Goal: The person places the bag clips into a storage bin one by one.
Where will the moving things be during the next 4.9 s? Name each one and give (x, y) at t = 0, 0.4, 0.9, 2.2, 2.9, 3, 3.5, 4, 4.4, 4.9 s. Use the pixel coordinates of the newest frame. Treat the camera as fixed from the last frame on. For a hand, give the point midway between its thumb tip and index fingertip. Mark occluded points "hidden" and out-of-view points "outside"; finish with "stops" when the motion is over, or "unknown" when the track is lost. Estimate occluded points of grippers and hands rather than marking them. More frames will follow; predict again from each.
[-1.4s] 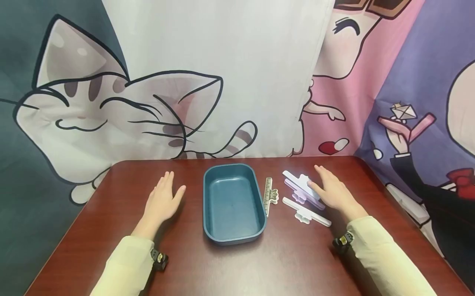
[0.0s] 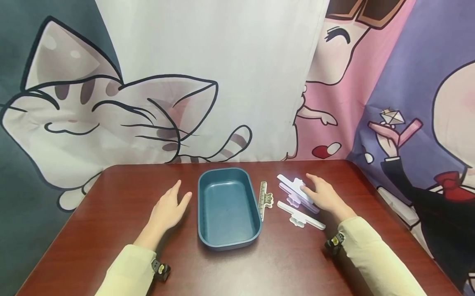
left hand: (183, 188) (186, 190) (192, 193) (198, 203) stops

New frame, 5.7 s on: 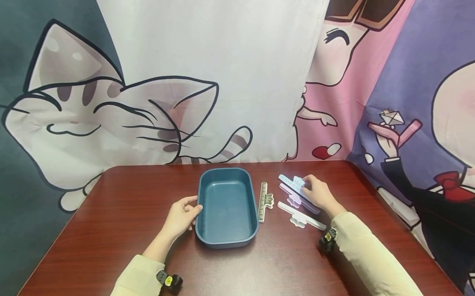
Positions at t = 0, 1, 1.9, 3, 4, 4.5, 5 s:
light blue bag clip: (295, 187) (295, 189) (293, 185) (291, 178) (284, 177) (280, 178) (278, 181)
right hand: (304, 186) (302, 183) (300, 182) (299, 179) (292, 181) (287, 183) (285, 184)

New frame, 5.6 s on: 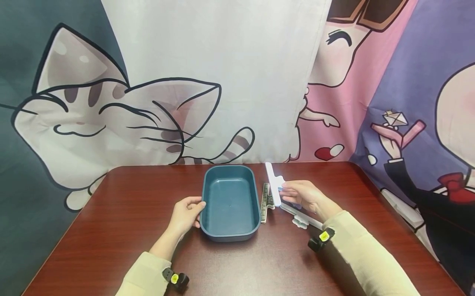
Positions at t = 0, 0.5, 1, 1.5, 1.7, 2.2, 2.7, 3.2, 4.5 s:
light blue bag clip: (275, 183) (273, 185) (269, 187) (266, 189) (265, 189) (262, 190) (257, 190) (255, 190) (245, 194)
right hand: (281, 187) (279, 188) (275, 191) (272, 192) (271, 192) (268, 194) (265, 194) (262, 192) (252, 195)

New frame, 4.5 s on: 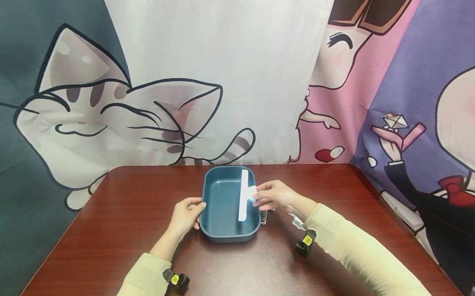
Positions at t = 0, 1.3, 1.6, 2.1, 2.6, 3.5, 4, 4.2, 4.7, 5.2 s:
light blue bag clip: (246, 195) (237, 198) (235, 199) (232, 199) (228, 202) (223, 205) (219, 207) (219, 208) (217, 210) (216, 211)
right hand: (253, 196) (245, 197) (243, 198) (240, 198) (236, 201) (230, 204) (226, 205) (225, 206) (222, 208) (221, 210)

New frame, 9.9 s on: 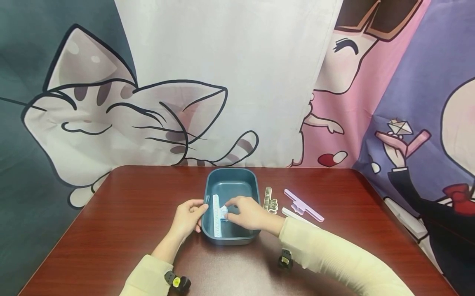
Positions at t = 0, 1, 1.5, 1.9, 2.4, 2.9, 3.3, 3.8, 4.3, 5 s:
right hand: (224, 212) (231, 207) (235, 205) (239, 203) (244, 201) (247, 200) (250, 200) (255, 198) (260, 196) (267, 196)

